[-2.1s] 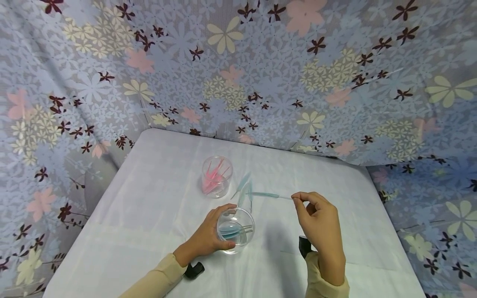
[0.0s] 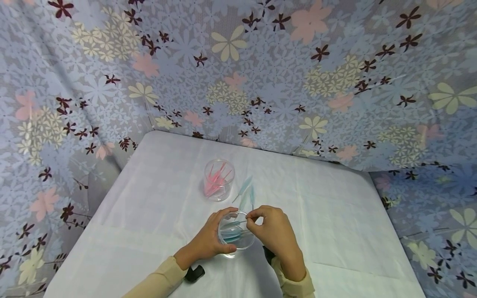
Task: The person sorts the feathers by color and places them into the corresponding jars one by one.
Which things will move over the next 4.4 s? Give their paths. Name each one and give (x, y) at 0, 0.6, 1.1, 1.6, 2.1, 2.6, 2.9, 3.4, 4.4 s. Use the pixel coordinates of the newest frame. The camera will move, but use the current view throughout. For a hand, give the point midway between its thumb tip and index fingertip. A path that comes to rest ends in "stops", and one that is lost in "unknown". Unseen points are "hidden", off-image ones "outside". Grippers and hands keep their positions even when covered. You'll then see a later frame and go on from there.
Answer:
light blue feather: (252, 198) (252, 198) (252, 198) (252, 198) (253, 199) (253, 201) (252, 201) (257, 198) (274, 195)
right hand: (254, 219) (249, 220) (269, 202) (260, 212) (266, 213) (267, 215) (269, 216) (271, 211) (304, 197)

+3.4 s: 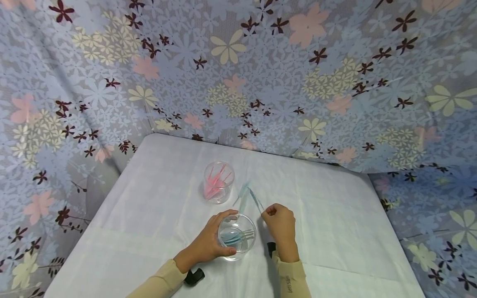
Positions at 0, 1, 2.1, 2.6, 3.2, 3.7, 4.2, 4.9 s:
light blue feather: (256, 199) (274, 196) (249, 220) (241, 226) (234, 231) (230, 234) (231, 235) hidden
right hand: (271, 213) (304, 198) (274, 212) (261, 216) (247, 221) (242, 224) (242, 226) (258, 205)

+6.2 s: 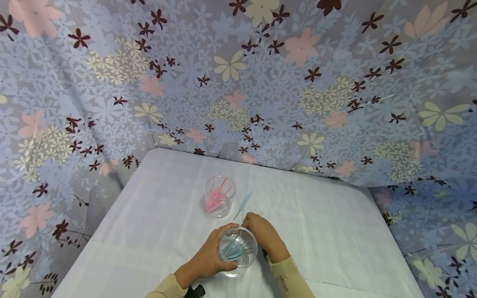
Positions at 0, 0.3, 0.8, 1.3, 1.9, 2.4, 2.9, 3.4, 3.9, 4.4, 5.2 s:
light blue feather: (242, 218) hidden hidden hidden (267, 206) (271, 205) (259, 223) (239, 236) (233, 241) (233, 243) (231, 248)
right hand: (245, 234) (245, 232) (244, 232) (244, 231) (271, 206) (293, 203) (281, 215) (254, 229) (243, 233) (243, 234) (239, 241)

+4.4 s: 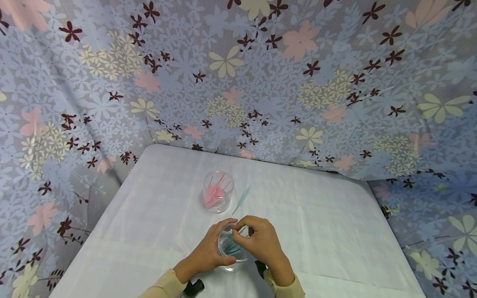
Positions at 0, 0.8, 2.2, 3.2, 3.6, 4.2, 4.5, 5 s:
right hand: (240, 230) (237, 236) (237, 217) (233, 218) (233, 213) (236, 217) (241, 214) (240, 210)

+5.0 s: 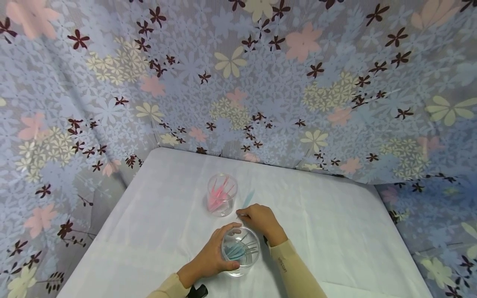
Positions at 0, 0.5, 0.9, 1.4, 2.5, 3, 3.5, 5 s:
light blue feather: (247, 200) hidden hidden hidden (270, 218) (252, 238) (245, 241) (244, 246)
right hand: (244, 213) (246, 215) (247, 215) (253, 209) (280, 201) (262, 222) (253, 230) (257, 233)

